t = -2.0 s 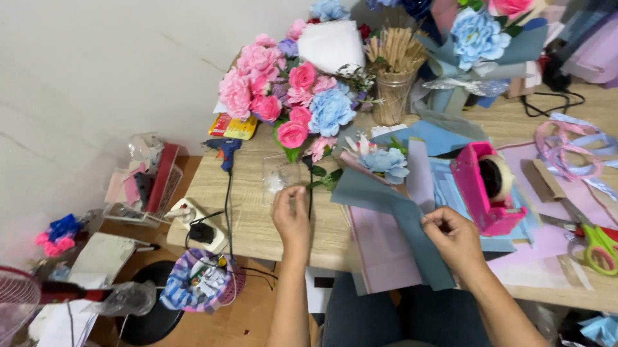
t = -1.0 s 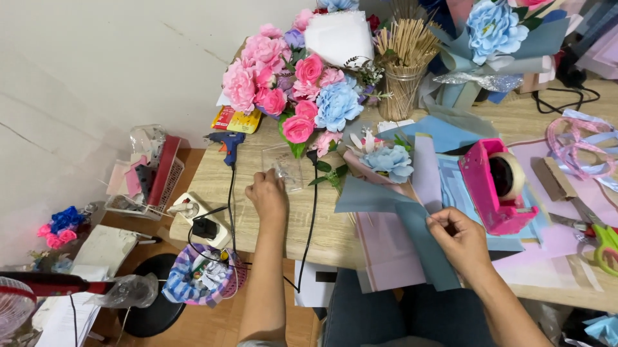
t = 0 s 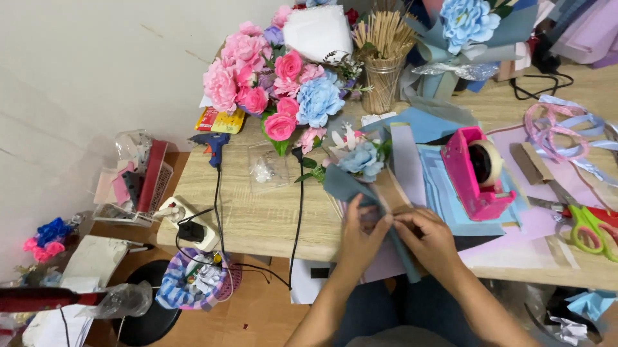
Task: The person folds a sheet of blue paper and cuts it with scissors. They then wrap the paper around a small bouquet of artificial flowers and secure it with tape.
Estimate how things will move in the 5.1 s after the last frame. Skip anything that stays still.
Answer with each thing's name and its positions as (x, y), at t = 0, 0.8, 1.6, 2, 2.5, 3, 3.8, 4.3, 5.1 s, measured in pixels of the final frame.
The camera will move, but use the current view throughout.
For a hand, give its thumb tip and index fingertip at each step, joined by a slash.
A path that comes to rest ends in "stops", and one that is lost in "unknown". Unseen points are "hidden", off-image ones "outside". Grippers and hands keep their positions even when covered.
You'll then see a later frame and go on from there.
gray-blue paper sheet: (377, 214) (381, 222) (354, 223) (362, 208) (390, 204) (425, 238) (427, 246) (425, 254) (402, 242)
small blue flower bouquet: (379, 181) (396, 179) (425, 147) (374, 171) (367, 184) stops
left hand: (391, 222)/(361, 196) (355, 223)/(335, 197) (324, 213)/(308, 190) (335, 224)/(320, 199) (366, 240)/(330, 209) (411, 250)/(413, 241) (412, 259)/(415, 253) (401, 258)/(403, 256) (325, 209)/(326, 206)
right hand: (393, 222)/(390, 217) (419, 225)/(422, 197) (440, 211)/(446, 188) (421, 234)/(394, 199) (427, 218)/(430, 207) (471, 268)/(451, 259) (477, 271)/(456, 262) (478, 283)/(456, 272) (482, 276)/(451, 275)

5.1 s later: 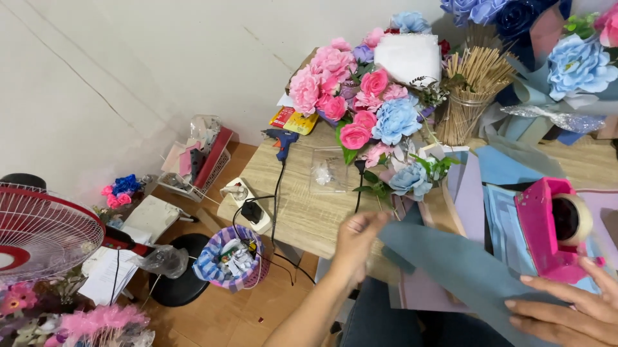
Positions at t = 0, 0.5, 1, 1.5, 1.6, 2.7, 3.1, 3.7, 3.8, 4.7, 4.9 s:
gray-blue paper sheet: (459, 270) (482, 273) (500, 254) (491, 220) (489, 220) (488, 240) (492, 243) (512, 265) (515, 267) (493, 249) (504, 249)
left hand: (385, 217)/(386, 215) (319, 174)/(322, 175) (345, 181)/(323, 154) (466, 267)/(434, 209) (483, 266)/(452, 215) (474, 262)/(475, 263) (471, 259)/(469, 264) (484, 273)/(481, 284) (485, 275)/(484, 287) (466, 267)/(465, 271) (448, 252)/(446, 260)
right hand: (546, 327)/(509, 316) outside/(543, 327) (594, 264)/(591, 254) (553, 273)/(557, 254) (548, 277)/(551, 260) (547, 304)/(562, 288) outside/(575, 283) (510, 288)/(520, 274) (512, 289)/(526, 276) (512, 279)/(501, 274) (527, 279)/(524, 283)

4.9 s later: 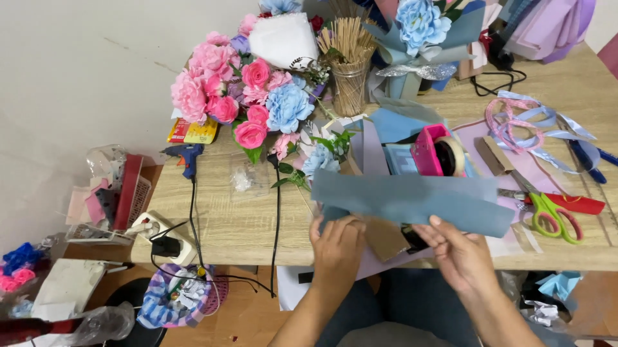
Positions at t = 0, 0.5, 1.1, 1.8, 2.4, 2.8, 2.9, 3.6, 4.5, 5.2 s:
gray-blue paper sheet: (410, 200) (451, 172) (442, 174) (464, 186) (400, 240) (414, 251) (416, 249) (418, 233) (430, 172) (420, 191)
pink tape dispenser: (439, 156) (439, 156) (439, 156) (439, 156) (439, 156) (439, 156) (439, 156) (439, 156) (479, 158) (458, 162)
left hand: (361, 223)/(361, 231) (225, 188)/(227, 178) (241, 191)/(238, 182) (309, 208)/(314, 191) (385, 223)/(387, 211) (420, 252)/(409, 227) (422, 255)/(417, 239) (396, 241)/(379, 255) (403, 163)/(406, 174) (407, 166)/(399, 169)
right hand: (433, 221)/(433, 225) (515, 220)/(507, 208) (501, 219)/(500, 222) (480, 221)/(491, 227) (484, 324)/(423, 245) (468, 255)/(424, 227) (457, 262)/(413, 233) (439, 240)/(437, 226) (470, 196)/(495, 159) (452, 195)/(484, 162)

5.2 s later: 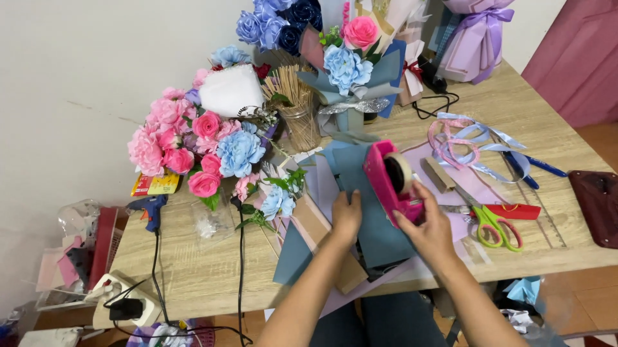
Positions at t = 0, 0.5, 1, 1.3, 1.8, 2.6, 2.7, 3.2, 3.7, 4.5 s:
left hand: (356, 190)/(351, 193) (312, 324)/(316, 314) outside outside outside outside outside (310, 323)/(312, 317) (266, 269)/(260, 257) (264, 267)/(258, 257)
right hand: (393, 214)/(415, 181) (390, 219)/(415, 188) (389, 219)/(410, 190) (390, 220)/(409, 191) (390, 219)/(409, 191) (391, 220)/(409, 193) stops

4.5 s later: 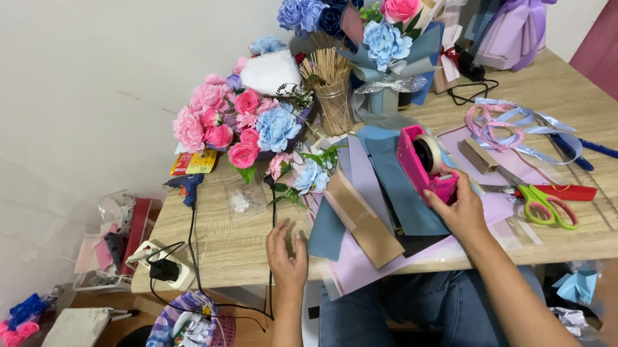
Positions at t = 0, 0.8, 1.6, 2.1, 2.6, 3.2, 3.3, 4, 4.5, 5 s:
gray-blue paper sheet: (326, 231) (326, 231) (326, 231) (326, 231) (326, 231) (326, 231) (326, 231) (331, 214) (315, 211) (319, 221)
small blue flower bouquet: (338, 195) (338, 195) (338, 195) (338, 195) (338, 195) (338, 195) (338, 195) (337, 164) (331, 149) (293, 130)
left hand: (296, 237)/(291, 226) (296, 236)/(296, 228) (294, 236)/(297, 228) (296, 233)/(298, 227) (297, 232)/(300, 228) (300, 230)/(298, 223) (306, 228)/(301, 221) (318, 233)/(314, 223) (289, 247)/(287, 240) (296, 279)/(294, 274)
right hand: (427, 194)/(442, 169) (426, 194)/(441, 169) (422, 192)/(439, 166) (430, 186)/(450, 161) (428, 186)/(441, 165) (425, 201)/(429, 187) (379, 234)/(378, 214) (371, 227)/(367, 209) (368, 224)/(367, 205) (354, 233)/(352, 209)

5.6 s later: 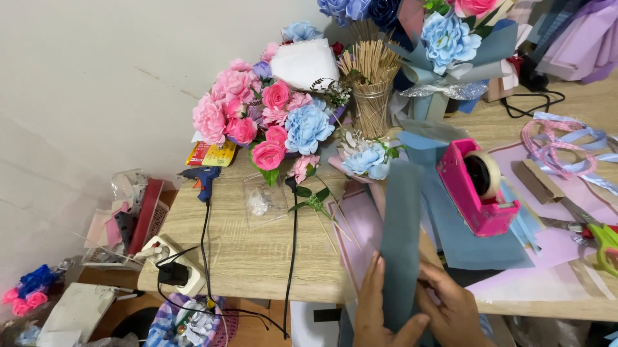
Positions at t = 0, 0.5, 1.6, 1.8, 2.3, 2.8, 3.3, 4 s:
gray-blue paper sheet: (402, 246) (389, 261) (394, 248) (404, 249) (393, 255) (398, 253) (381, 261) (444, 242)
left hand: (421, 315)/(380, 261) (361, 304)/(364, 283) (351, 291)/(351, 272) (371, 285)/(325, 255) (365, 285)/(370, 282) (406, 293)/(408, 290) (390, 291)/(391, 293) (269, 210)/(265, 207)
right hand: (417, 287)/(412, 260) (420, 288)/(416, 273) (434, 286)/(435, 251) (438, 286)/(438, 248) (432, 295)/(430, 263) (425, 301)/(418, 282) (424, 302)/(411, 290) (509, 264)/(506, 260)

